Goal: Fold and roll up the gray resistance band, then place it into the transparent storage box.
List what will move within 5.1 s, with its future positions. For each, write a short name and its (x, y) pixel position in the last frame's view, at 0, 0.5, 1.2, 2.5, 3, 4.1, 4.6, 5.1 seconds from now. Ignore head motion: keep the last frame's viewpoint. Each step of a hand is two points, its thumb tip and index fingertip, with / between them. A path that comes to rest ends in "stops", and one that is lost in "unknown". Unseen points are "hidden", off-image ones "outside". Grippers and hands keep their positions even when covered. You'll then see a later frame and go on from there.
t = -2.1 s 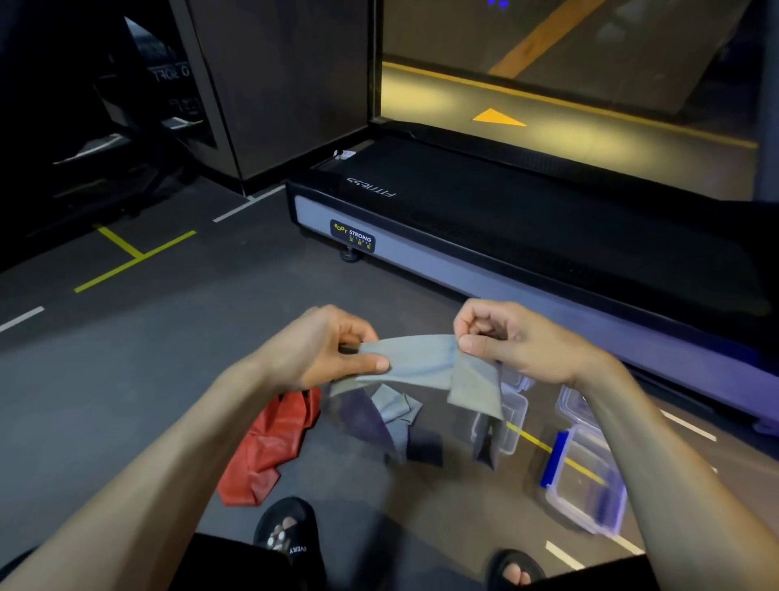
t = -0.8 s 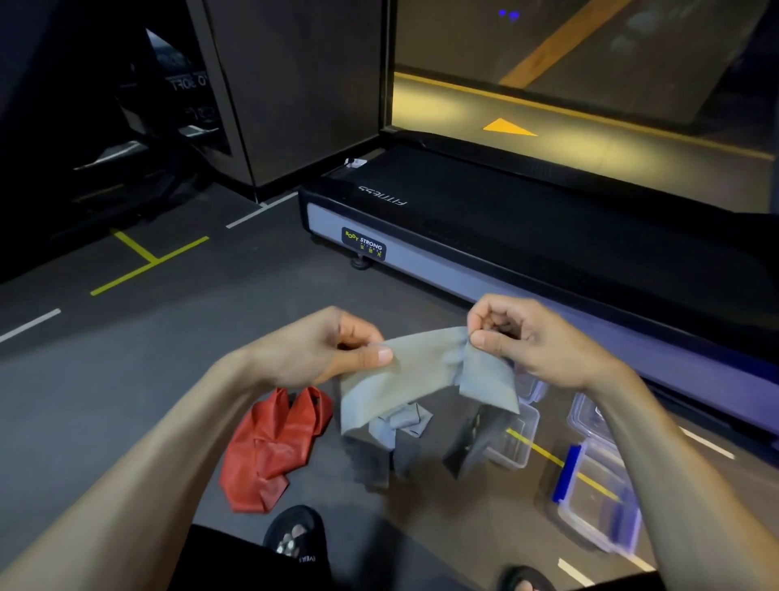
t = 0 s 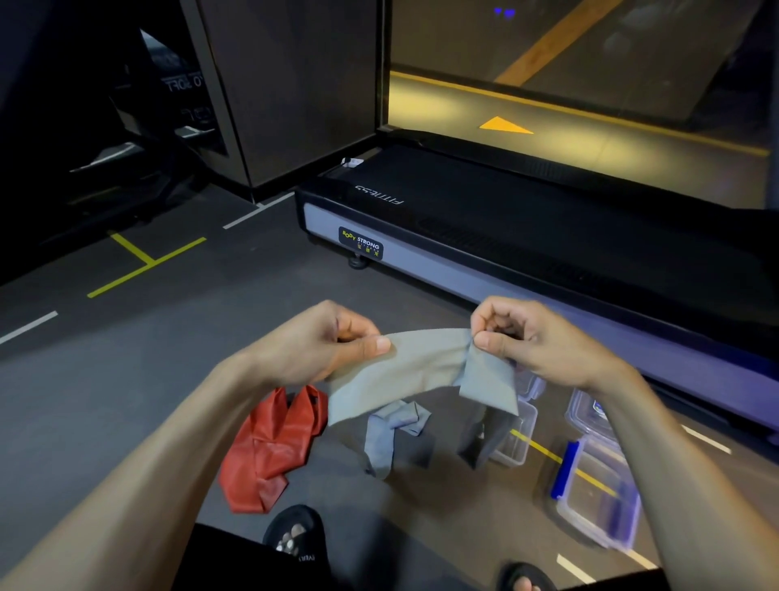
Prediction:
gray resistance band: (424, 369) (403, 407) (393, 411) (407, 405) (432, 419) (448, 401) (429, 413) (439, 402)
left hand: (396, 342)/(380, 361) (422, 349)/(399, 375) (416, 361)/(376, 375) (420, 363)/(400, 374) (431, 384)/(413, 389) (429, 365)/(427, 370) (442, 362)/(417, 379) (418, 367)/(412, 379)
right hand: (474, 340)/(476, 341) (469, 349)/(471, 351) (417, 362)/(421, 364) (420, 355)/(421, 356) (430, 358)/(434, 361) (474, 335)/(478, 337) (439, 354)/(441, 355) (454, 340)/(454, 341)

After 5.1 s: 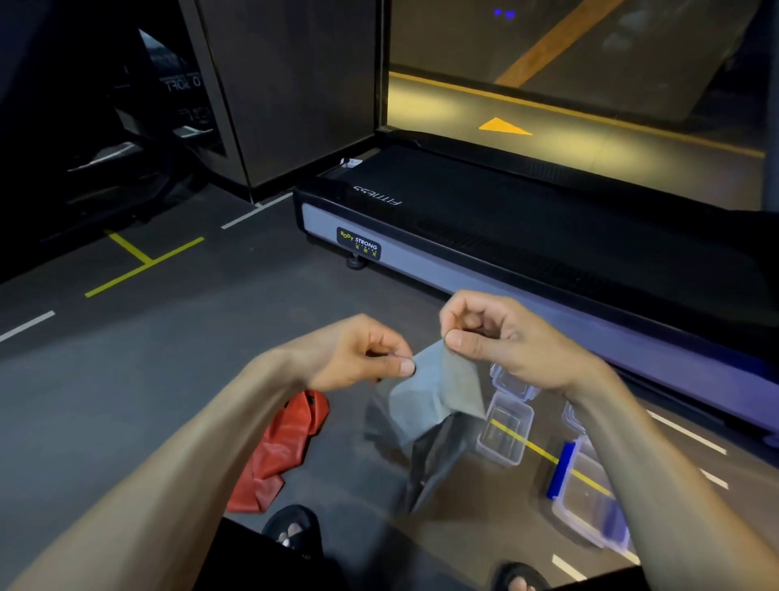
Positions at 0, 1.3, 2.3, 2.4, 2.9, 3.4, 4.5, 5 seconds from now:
gray resistance band: (432, 402) (425, 408) (445, 389) (445, 389) (455, 382) (451, 370) (437, 382) (439, 382)
left hand: (411, 367)/(406, 379) (410, 368)/(392, 384) (409, 377)/(403, 378) (409, 373)/(403, 376) (407, 386)/(394, 378) (411, 376)/(394, 354) (408, 357)/(409, 354) (392, 351)/(401, 353)
right hand: (447, 340)/(447, 341) (433, 350)/(435, 350) (469, 341)/(470, 342) (470, 342)/(471, 343) (468, 342)/(470, 344) (467, 338)/(470, 339) (459, 336)/(463, 337) (460, 334)/(464, 335)

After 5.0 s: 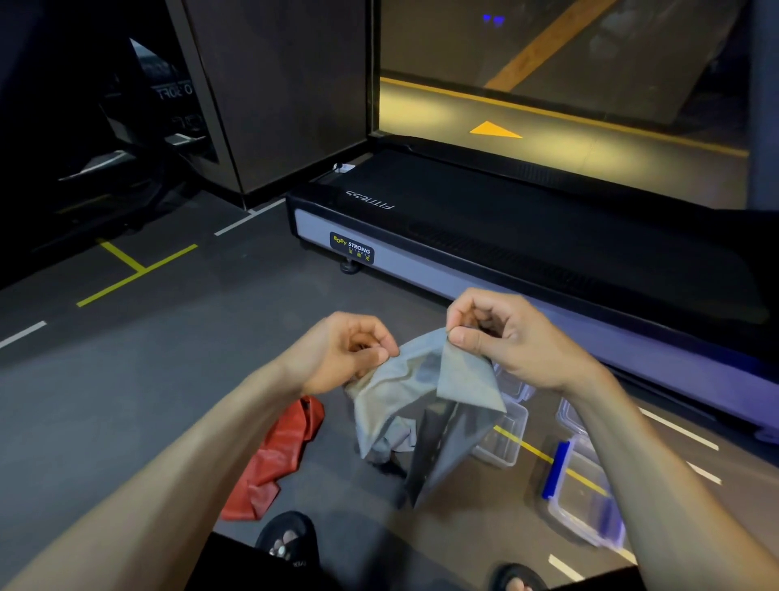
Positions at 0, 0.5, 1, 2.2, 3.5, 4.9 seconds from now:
left hand: (382, 354)/(391, 356) (371, 351)/(387, 363) (381, 364)/(389, 366) (384, 379)/(404, 383) (403, 386)/(408, 388) (370, 406)/(367, 412)
right hand: (448, 335)/(451, 336) (448, 339)/(452, 340) (449, 333)/(454, 334) (433, 340)/(437, 338) (434, 335)/(437, 332) (465, 334)/(468, 335)

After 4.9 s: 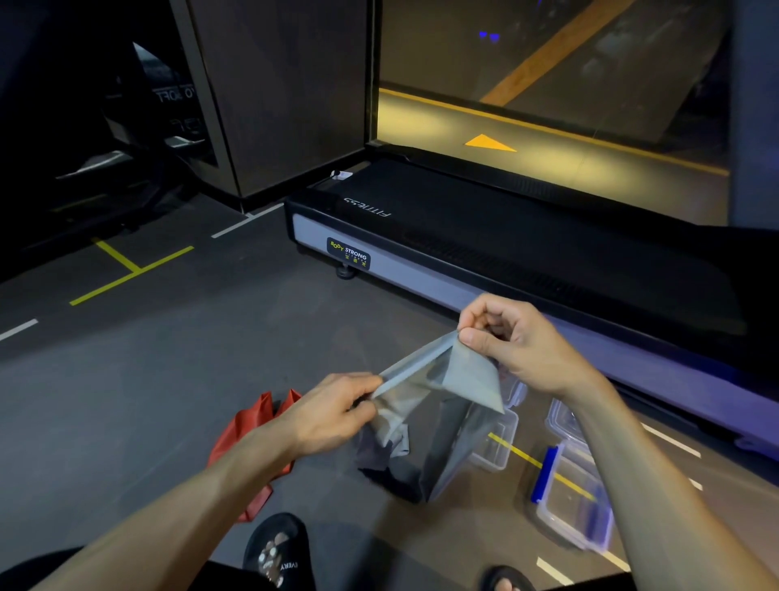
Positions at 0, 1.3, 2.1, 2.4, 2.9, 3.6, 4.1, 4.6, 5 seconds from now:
gray resistance band: (436, 384) (431, 382) (426, 373) (417, 370) (403, 377) (377, 418) (374, 411) (375, 428) (401, 422)
left hand: (368, 404)/(365, 410) (373, 391)/(371, 370) (371, 357)/(366, 373) (385, 352)/(387, 358) (368, 366)/(363, 365) (395, 372)/(381, 372) (392, 362)/(385, 361) (391, 376)/(388, 373) (383, 407)/(366, 417)
right hand: (460, 336)/(463, 336) (470, 337)/(471, 335) (476, 344)/(478, 344) (474, 352)/(475, 355) (465, 356)/(468, 358) (389, 352)/(394, 353) (401, 372)/(403, 372) (412, 395)/(414, 393) (420, 371)/(425, 373)

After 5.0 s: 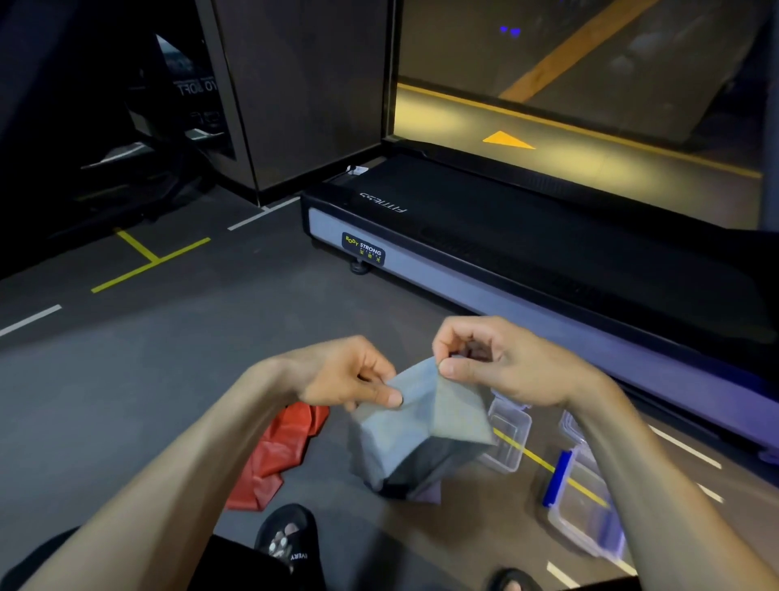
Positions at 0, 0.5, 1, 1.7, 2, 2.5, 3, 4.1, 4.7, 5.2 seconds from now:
gray resistance band: (420, 420) (422, 406) (431, 395) (438, 350) (430, 355) (428, 362) (431, 362) (436, 370) (444, 373) (447, 366)
left hand: (401, 404)/(384, 414) (403, 376)/(387, 381) (392, 400)/(380, 390) (394, 376)/(382, 387) (387, 357)/(364, 376) (392, 374)/(384, 359) (391, 373)/(389, 357) (385, 368)/(388, 365) (392, 386)/(405, 371) (389, 381)/(400, 386)
right hand: (441, 369)/(446, 371) (448, 349)/(451, 351) (455, 338)/(458, 341) (472, 307)/(475, 308) (475, 313)/(478, 313) (479, 327)/(483, 329) (481, 329)/(485, 330) (475, 329)/(481, 329) (472, 329)/(477, 330) (482, 326)/(487, 327)

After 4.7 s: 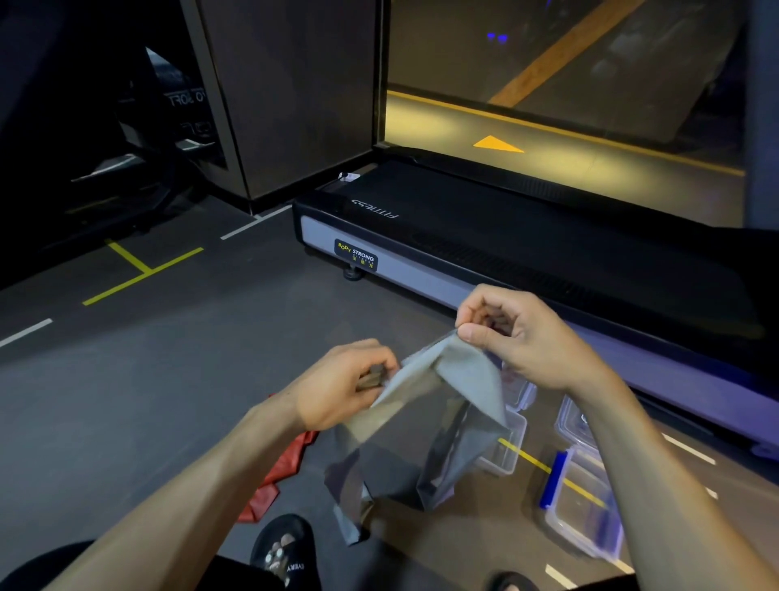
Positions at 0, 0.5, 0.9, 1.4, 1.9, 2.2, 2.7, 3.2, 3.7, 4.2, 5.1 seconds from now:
gray resistance band: (432, 378) (435, 371) (436, 367) (437, 380) (436, 366) (437, 365) (434, 372) (435, 375) (434, 378) (409, 444) (390, 424)
left hand: (382, 392)/(395, 377) (379, 387)/(390, 392) (371, 376)/(386, 392) (405, 420)/(392, 399) (384, 373)/(365, 396) (381, 381)/(382, 381) (378, 379)/(373, 374) (380, 382)/(370, 383) (384, 377)/(370, 388) (403, 385)/(385, 392) (413, 360)/(400, 362)
right hand: (458, 334)/(463, 334) (469, 330)/(473, 331) (475, 328)/(479, 329) (451, 327)/(456, 331) (476, 326)/(478, 329) (481, 330)/(484, 332) (483, 334)/(485, 337) (484, 337)/(487, 341) (486, 342)/(490, 345) (471, 343)/(473, 344) (416, 359)/(421, 360)

